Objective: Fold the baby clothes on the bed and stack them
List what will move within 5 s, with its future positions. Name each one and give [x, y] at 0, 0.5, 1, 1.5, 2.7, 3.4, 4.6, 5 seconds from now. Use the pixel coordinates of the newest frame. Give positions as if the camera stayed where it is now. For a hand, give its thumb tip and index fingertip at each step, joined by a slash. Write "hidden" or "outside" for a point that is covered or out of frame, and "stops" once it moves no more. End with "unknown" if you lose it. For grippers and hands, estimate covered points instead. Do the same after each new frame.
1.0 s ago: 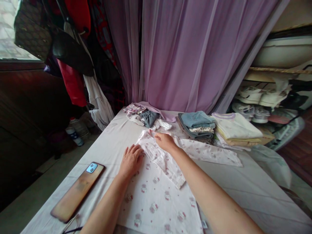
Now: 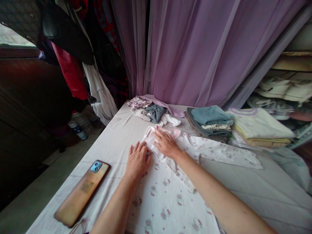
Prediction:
pale pink patterned long-sleeve baby shirt: [163, 172] [163, 172] [171, 175] [175, 174] [171, 172] [172, 175] hidden hidden
left hand: [148, 155]/[148, 153] [146, 153]/[146, 152] [173, 159]/[170, 148] [179, 171]/[171, 153] [162, 145]/[156, 137] [183, 169]/[188, 155] unknown
right hand: [154, 142]/[151, 133] [189, 176]/[182, 163] [199, 185]/[190, 178] [200, 175]/[194, 172] [201, 170]/[196, 166] [213, 165]/[208, 162] [215, 165]/[203, 162] [214, 165]/[202, 163]

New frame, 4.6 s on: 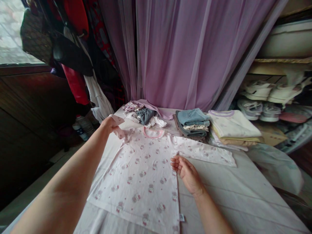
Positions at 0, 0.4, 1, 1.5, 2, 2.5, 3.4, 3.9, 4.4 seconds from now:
pale pink patterned long-sleeve baby shirt: hidden hidden [147, 168] [146, 171] [142, 167] [145, 165] [154, 170] [154, 173] [155, 169]
right hand: [181, 159]/[176, 158] [180, 159]/[174, 159] [179, 160]/[174, 160] [158, 155]/[159, 154] [144, 133]/[143, 132] [165, 121]/[163, 120] [192, 129]/[186, 127] [197, 141]/[193, 134] [199, 145]/[203, 140]

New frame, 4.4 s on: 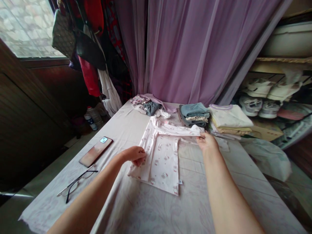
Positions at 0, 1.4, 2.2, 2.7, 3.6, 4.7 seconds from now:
left hand: [148, 157]/[144, 159] [160, 131]/[160, 126] [159, 129]/[160, 124] [162, 132]/[159, 125] stops
right hand: [198, 133]/[202, 129] [209, 143]/[211, 140] [205, 143]/[202, 141] [172, 126]/[170, 126] [163, 129]/[163, 122] [180, 139]/[176, 137]

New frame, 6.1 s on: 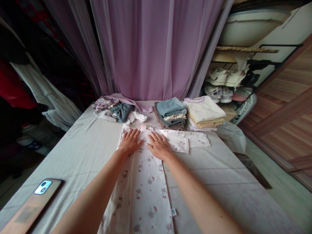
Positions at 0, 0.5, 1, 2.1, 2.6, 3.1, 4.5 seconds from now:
pale pink patterned long-sleeve baby shirt: [141, 165] [141, 165] [140, 166] [140, 163] [137, 161] [117, 118] [132, 158]
left hand: [141, 140]/[140, 131] [143, 141]/[140, 130] [138, 138]/[140, 133] [135, 134]/[131, 136] [103, 119]/[101, 121] [26, 87]/[44, 85] [110, 130]/[107, 126]
right hand: [147, 144]/[147, 135] [175, 150]/[176, 141] [180, 143]/[179, 144] [150, 130]/[148, 126] [160, 118]/[159, 119] [189, 102]/[183, 101] [151, 125]/[149, 125]

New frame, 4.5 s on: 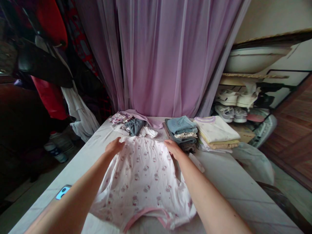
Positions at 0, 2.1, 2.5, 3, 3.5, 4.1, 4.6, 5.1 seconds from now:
pale pink patterned long-sleeve baby shirt: [144, 174] [146, 172] [144, 172] [146, 170] [146, 170] [148, 181] [147, 179] [148, 177]
left hand: [124, 143]/[121, 139] [137, 152]/[134, 145] [137, 152]/[133, 145] [136, 146]/[132, 140] [146, 187]/[147, 174] [166, 230]/[173, 216] [169, 232]/[171, 225] outside
right hand: [163, 141]/[160, 141] [160, 138]/[160, 136] [159, 138]/[157, 133] [155, 147]/[157, 140] [202, 170]/[206, 165] [213, 182]/[212, 178] [224, 189]/[219, 180] [234, 192]/[229, 182]

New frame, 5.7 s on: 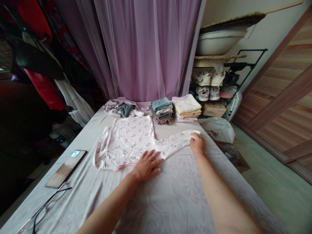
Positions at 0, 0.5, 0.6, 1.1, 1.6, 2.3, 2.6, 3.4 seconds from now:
left hand: [161, 171]/[163, 160] [161, 171]/[164, 161] [162, 172]/[164, 161] [162, 172]/[163, 160] [161, 172]/[163, 160] [161, 171]/[162, 161] [161, 172]/[162, 161] [156, 160]/[156, 162]

